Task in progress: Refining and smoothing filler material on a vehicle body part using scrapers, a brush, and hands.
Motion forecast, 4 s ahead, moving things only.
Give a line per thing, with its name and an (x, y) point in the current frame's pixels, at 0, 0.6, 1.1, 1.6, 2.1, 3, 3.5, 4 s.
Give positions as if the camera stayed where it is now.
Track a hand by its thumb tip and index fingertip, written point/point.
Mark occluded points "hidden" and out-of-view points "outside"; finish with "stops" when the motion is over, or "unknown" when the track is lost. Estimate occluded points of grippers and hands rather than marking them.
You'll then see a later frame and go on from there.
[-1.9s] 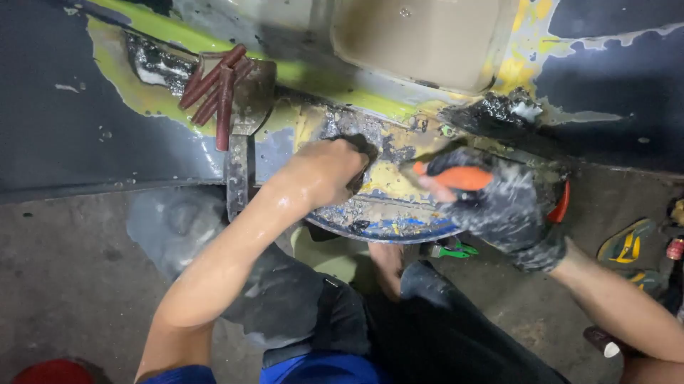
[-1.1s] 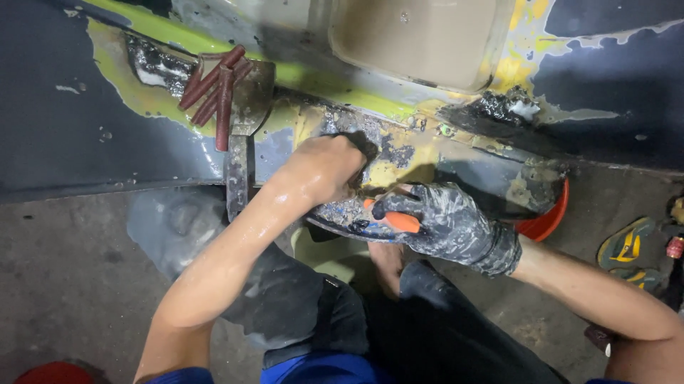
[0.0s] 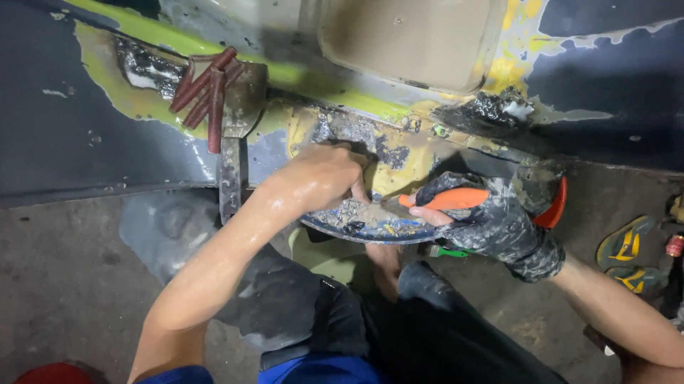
orange-handled brush: (427, 201) (430, 204) (463, 156) (428, 155) (373, 141) (366, 146) (362, 171) (401, 133)
left hand: (332, 189)/(358, 194) (343, 188)/(357, 186) (337, 191)/(340, 185) (373, 218)/(370, 223) (382, 225)/(382, 220) (387, 218)/(389, 218) (377, 230)/(400, 227) (325, 179)/(328, 148)
right hand: (417, 219)/(420, 207) (414, 221)/(419, 212) (442, 170)/(444, 155) (422, 164)/(417, 153) (391, 155)/(365, 135) (387, 167)/(365, 136) (375, 192)/(361, 177) (401, 162)/(391, 135)

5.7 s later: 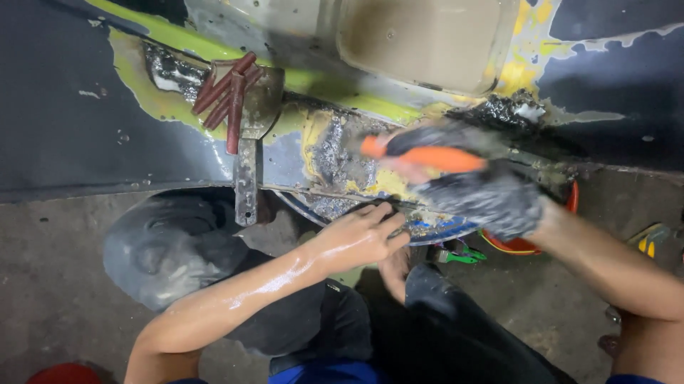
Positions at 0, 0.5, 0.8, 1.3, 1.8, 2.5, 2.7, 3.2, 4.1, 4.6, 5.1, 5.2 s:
orange-handled brush: (404, 153) (480, 40) (468, 139) (415, 157) (406, 147) (375, 175) (382, 141) (359, 146) (348, 158) (337, 141) (391, 142) (379, 159)
left hand: (385, 240)/(398, 232) (384, 180)/(383, 155) (378, 153)/(385, 146) (362, 145)/(382, 129) (352, 136)/(376, 108) (318, 147)/(319, 104) (342, 172)/(328, 123) (369, 206)/(377, 170) (350, 184)/(337, 179) (281, 156)/(284, 125) (310, 149)/(311, 120) (310, 161)/(319, 114)
right hand: (423, 174)/(414, 169) (467, 47)/(473, 35) (480, 143)/(475, 142) (410, 172)/(405, 143) (400, 157)/(393, 139) (386, 208)/(368, 162) (393, 158)/(375, 139) (373, 161)/(351, 132) (353, 176)/(326, 149) (355, 165)/(325, 137) (398, 167)/(377, 142) (391, 182)/(369, 150)

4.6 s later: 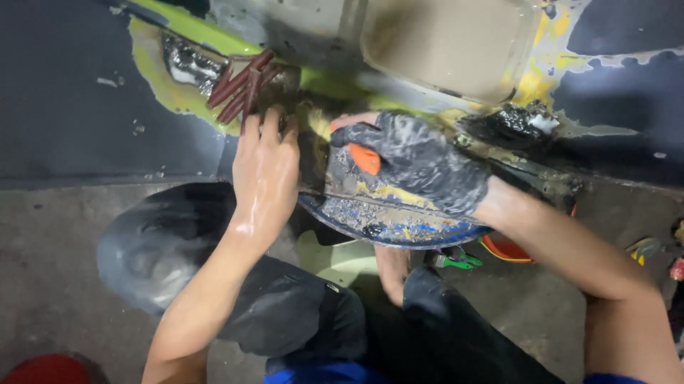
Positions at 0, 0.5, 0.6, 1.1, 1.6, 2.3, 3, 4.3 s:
orange-handled brush: (348, 144) (402, 147) (390, 163) (421, 172) (428, 185) (458, 220) (476, 232) (415, 181)
left hand: (290, 157)/(294, 126) (319, 151)/(321, 122) (318, 163)/(330, 116) (339, 187)/(359, 168) (322, 181)/(347, 141) (353, 207)/(367, 178) (390, 245)/(411, 204) (418, 231)/(414, 215)
right hand: (366, 169)/(337, 140) (408, 172)/(389, 146) (400, 187)/(380, 155) (426, 205)/(407, 164) (422, 222)/(407, 186) (449, 236)/(445, 207) (465, 241)/(466, 223) (416, 194)/(403, 171)

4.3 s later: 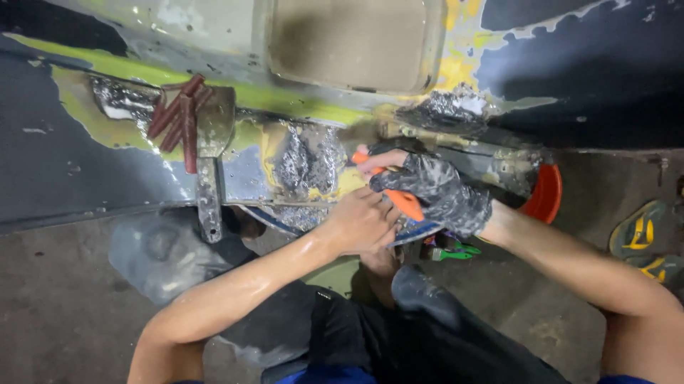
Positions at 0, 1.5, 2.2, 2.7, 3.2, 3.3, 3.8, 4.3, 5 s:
orange-handled brush: (378, 177) (301, 162) (426, 95) (454, 191) (488, 192) (527, 177) (464, 196) (485, 209) (517, 193)
left hand: (399, 224)/(394, 209) (403, 223)/(399, 213) (410, 199)/(414, 151) (400, 192)/(410, 148) (407, 201)/(414, 153) (407, 202)/(414, 153) (406, 204)/(417, 154) (406, 203)/(415, 153) (408, 198)/(418, 152)
right hand: (381, 189)/(365, 168) (304, 181)/(285, 159) (413, 120)/(411, 86) (451, 198)/(442, 184) (474, 208)/(474, 186) (512, 189)/(514, 178) (461, 216)/(461, 194) (475, 224)/(480, 190) (502, 208)/(503, 197)

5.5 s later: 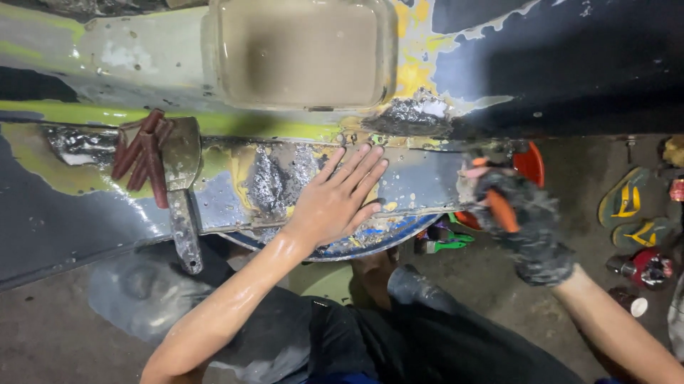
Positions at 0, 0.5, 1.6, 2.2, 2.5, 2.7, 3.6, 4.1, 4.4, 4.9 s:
orange-handled brush: (488, 187) (454, 166) (372, 164) (358, 167) (360, 163) (363, 167) (365, 175) (374, 221) (385, 212) (392, 223)
left hand: (383, 208)/(388, 160) (384, 210)/(382, 159) (390, 236)/(394, 202) (390, 225)/(374, 184) (351, 208)/(340, 184) (274, 176)/(277, 154) (288, 182)/(295, 166) (293, 178)/(296, 174) (307, 183)/(314, 172) (318, 202)/(323, 198)
right hand: (471, 214)/(480, 196) (439, 196)/(443, 163) (370, 184)/(356, 154) (362, 198)/(345, 159) (358, 194)/(342, 165) (368, 212)/(355, 178) (362, 212)/(355, 176) (384, 238)/(356, 214) (390, 245)/(379, 221) (393, 235)/(382, 221)

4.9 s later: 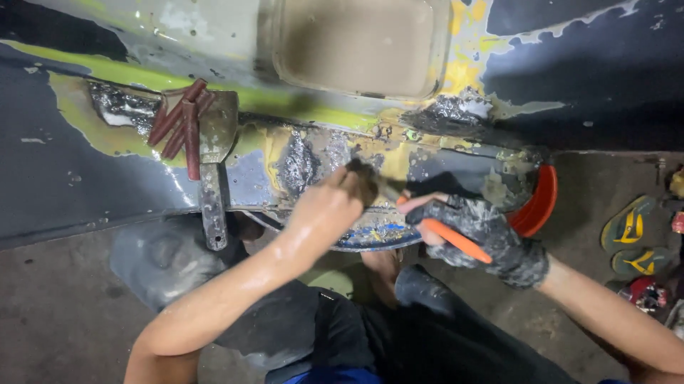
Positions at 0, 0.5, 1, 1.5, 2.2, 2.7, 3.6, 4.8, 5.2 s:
orange-handled brush: (423, 218) (425, 211) (316, 171) (278, 161) (287, 147) (329, 175) (397, 178) (354, 213) (332, 218)
left hand: (343, 192)/(348, 189) (372, 225)/(375, 213) (401, 228)/(388, 220) (405, 212)/(406, 199) (417, 215)/(399, 209) (371, 181)/(401, 161) (418, 233)/(426, 225) (413, 256)/(417, 248) (411, 254)/(418, 245)
right hand: (422, 230)/(413, 215) (424, 230)/(399, 186) (342, 193)/(307, 161) (276, 173)/(272, 159) (286, 165)/(289, 152) (335, 201)/(327, 182) (419, 201)/(391, 179) (380, 230)/(349, 218) (354, 233)/(334, 212)

